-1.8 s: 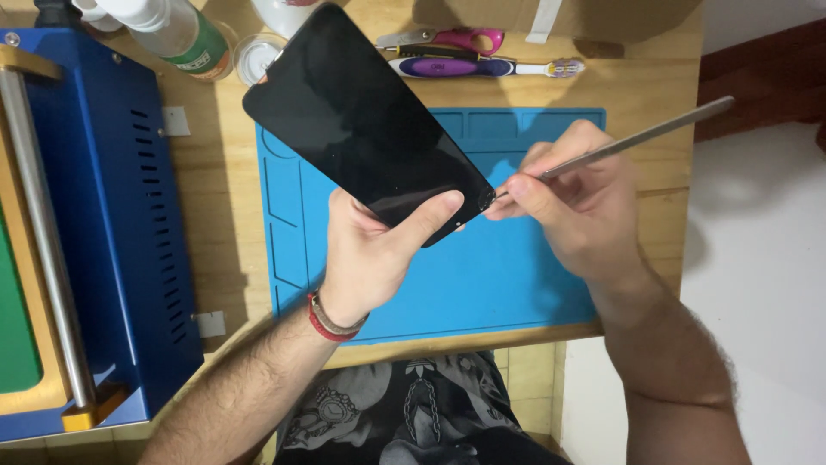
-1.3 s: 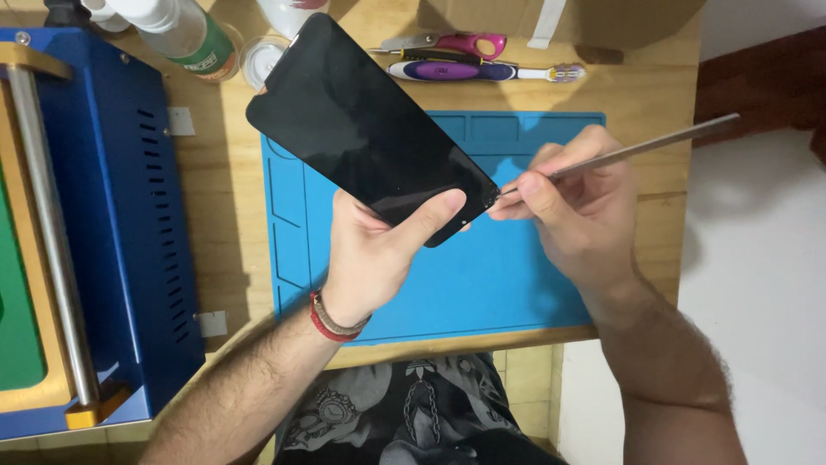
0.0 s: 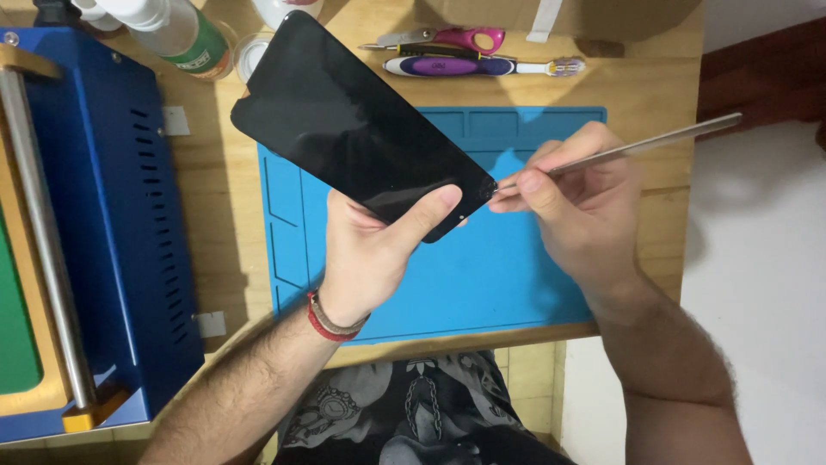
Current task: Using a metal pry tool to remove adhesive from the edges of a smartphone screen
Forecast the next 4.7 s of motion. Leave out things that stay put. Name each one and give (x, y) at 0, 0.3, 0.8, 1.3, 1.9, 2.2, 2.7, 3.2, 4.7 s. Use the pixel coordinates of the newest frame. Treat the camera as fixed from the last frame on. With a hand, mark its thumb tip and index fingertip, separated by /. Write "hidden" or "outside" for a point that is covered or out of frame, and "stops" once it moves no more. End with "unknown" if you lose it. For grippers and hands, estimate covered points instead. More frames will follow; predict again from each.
black smartphone screen: (359, 128) (360, 128) (353, 124) (319, 110) (322, 113) (351, 127) (361, 131) (362, 130) (356, 125)
long metal pry tool: (619, 152) (619, 154) (616, 152) (603, 130) (613, 143) (623, 172) (619, 177) (626, 177) (615, 186)
left hand: (456, 191)/(457, 205) (459, 192)/(455, 217) (457, 190)/(450, 219) (422, 170)/(418, 181) (422, 171)/(418, 174) (452, 187)/(450, 208) (458, 195)/(461, 210) (457, 190)/(458, 211) (448, 185)/(450, 207)
right hand: (519, 173)/(538, 174) (515, 181)/(539, 177) (520, 184)/(531, 184) (524, 156)/(530, 159) (524, 155)/(535, 158) (523, 180)/(548, 181) (508, 185)/(537, 184) (524, 178)/(549, 179) (527, 183)/(547, 179)

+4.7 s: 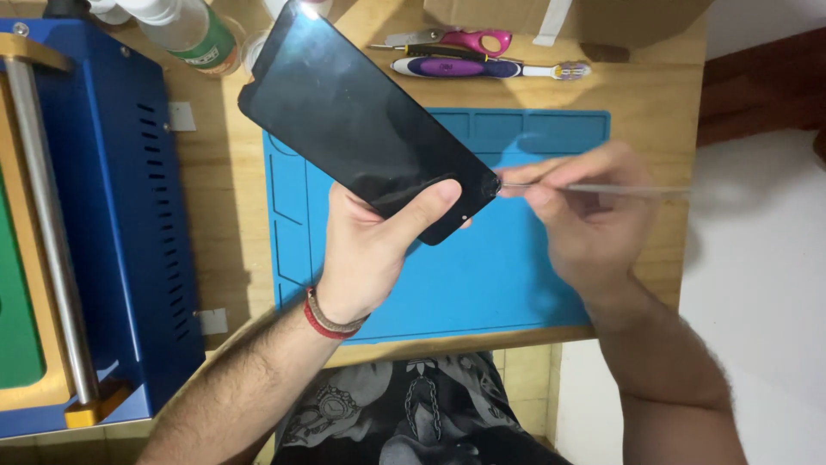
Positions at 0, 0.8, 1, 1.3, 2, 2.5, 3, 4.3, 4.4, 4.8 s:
black smartphone screen: (366, 124) (380, 136) (370, 132) (379, 134) (363, 132) (363, 132) (361, 132) (380, 134) stops
long metal pry tool: (622, 190) (571, 262) (592, 272) (574, 287) (574, 293) (569, 292) (566, 285) (658, 173) (661, 173) (654, 175)
left hand: (456, 186)/(458, 207) (468, 209)/(467, 220) (457, 202)/(451, 210) (456, 199)/(456, 208) (460, 206)/(451, 216) (460, 206)/(450, 216) (455, 204)/(447, 214) (474, 210)/(469, 218) (474, 209)/(466, 230) (473, 206)/(466, 221)
right hand: (535, 185)/(554, 182) (522, 197)/(521, 199) (535, 233)/(560, 227) (519, 244)/(539, 239) (518, 239)/(534, 249) (509, 239)/(529, 246) (500, 235)/(521, 239) (553, 195)/(569, 183) (555, 191)/(565, 184) (544, 187)/(575, 181)

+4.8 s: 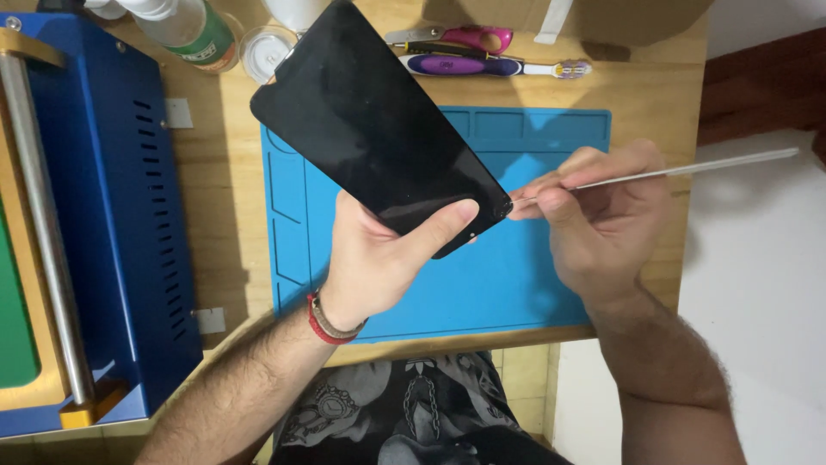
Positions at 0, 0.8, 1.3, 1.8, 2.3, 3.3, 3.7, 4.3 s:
black smartphone screen: (379, 129) (384, 133) (394, 141) (388, 142) (382, 139) (373, 132) (364, 128) (334, 117)
long metal pry tool: (656, 174) (626, 192) (619, 297) (606, 318) (599, 317) (658, 235) (645, 155) (539, 116)
left hand: (473, 204)/(466, 220) (471, 200)/(467, 226) (468, 211)/(460, 221) (475, 216)/(456, 243) (467, 216)/(451, 234) (468, 209)/(462, 220) (463, 208)/(438, 194) (413, 167)/(412, 152)
right hand: (545, 185)/(576, 180) (549, 189)/(572, 183) (544, 265)/(566, 253) (539, 266)/(562, 268) (536, 261)/(549, 263) (560, 202)/(558, 186) (582, 161)/(573, 159) (499, 154)/(492, 161)

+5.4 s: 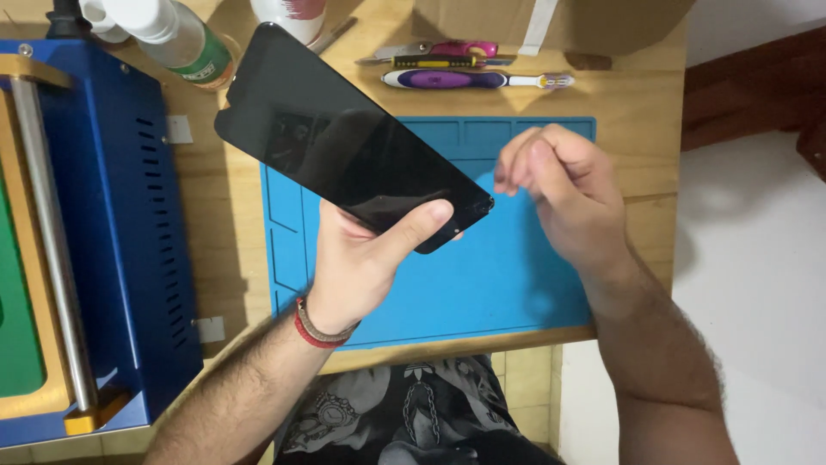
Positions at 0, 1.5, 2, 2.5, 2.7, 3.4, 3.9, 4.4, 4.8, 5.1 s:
black smartphone screen: (348, 139) (476, 261) (433, 229) (353, 146) (353, 143) (350, 153) (354, 148) (367, 144) stops
long metal pry tool: (323, 45) (267, 78) (400, 27) (559, 142) (584, 135) (572, 157) (596, 158) (586, 150) stops
left hand: (448, 204)/(444, 218) (495, 356)/(489, 341) (483, 336)/(481, 306) (443, 201)/(448, 220) (448, 201)/(440, 221) (450, 197)/(449, 210) (450, 196)/(459, 201) (452, 200)/(449, 221) stops
right hand: (532, 148)/(519, 186) (303, 69)/(303, 79) (399, 68)/(430, 69) (606, 144)/(578, 130) (584, 146)/(562, 141) (528, 175)/(536, 170) (551, 173)/(554, 165) (532, 173)/(549, 166) (537, 175)/(547, 170) (538, 171)/(542, 169)

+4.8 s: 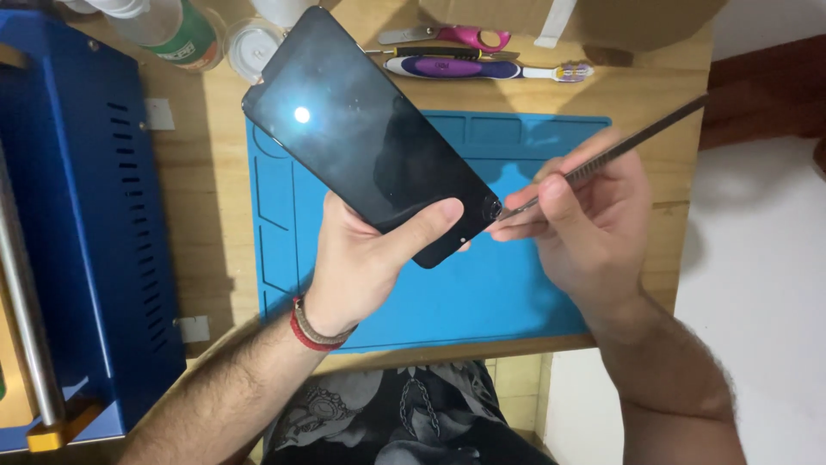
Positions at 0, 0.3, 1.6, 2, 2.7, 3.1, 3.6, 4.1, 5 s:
black smartphone screen: (369, 138) (367, 136) (354, 134) (355, 130) (360, 131) (354, 132) (364, 133) (356, 134) (356, 133)
long metal pry tool: (604, 158) (606, 159) (606, 159) (625, 132) (575, 172) (556, 197) (599, 167) (573, 206) (606, 193)
right hand: (548, 180)/(558, 173) (549, 176)/(553, 172) (533, 181)/(551, 171) (587, 142)/(579, 131) (529, 187)/(504, 189) (492, 199)/(495, 209) (527, 173)/(518, 168) (500, 200)/(502, 203) (556, 202)/(543, 183)

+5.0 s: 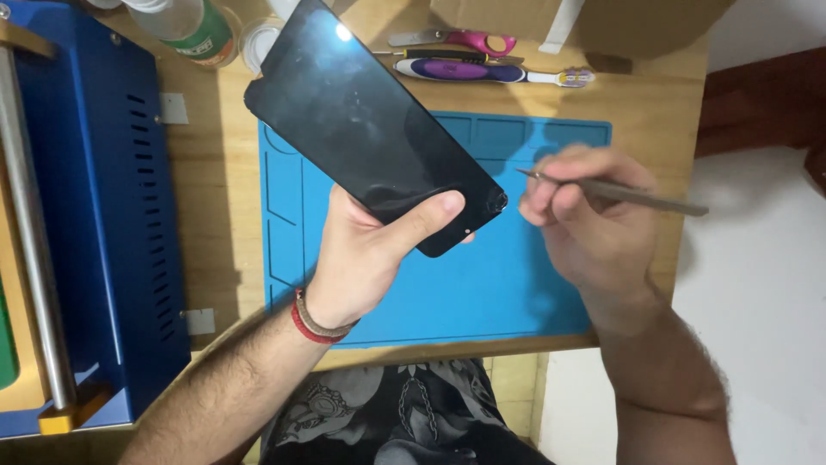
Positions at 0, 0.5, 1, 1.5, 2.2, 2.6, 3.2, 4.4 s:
black smartphone screen: (373, 128) (371, 129) (374, 129) (381, 135) (382, 126) (388, 127) (391, 132) (394, 131)
long metal pry tool: (612, 191) (631, 200) (635, 166) (633, 128) (636, 120) (637, 125) (638, 125) (642, 172)
left hand: (459, 198)/(460, 222) (467, 203)/(467, 223) (468, 204)/(469, 228) (471, 229)/(479, 187) (446, 198)/(451, 173) (471, 202)/(463, 222) (462, 219)/(471, 196) (472, 204)/(476, 222)
right hand: (564, 199)/(550, 181) (570, 191)/(571, 179) (543, 188)/(564, 178) (585, 158)/(583, 153) (586, 143)/(589, 149) (568, 161)/(568, 160) (587, 165)/(580, 170) (533, 192)/(559, 195)

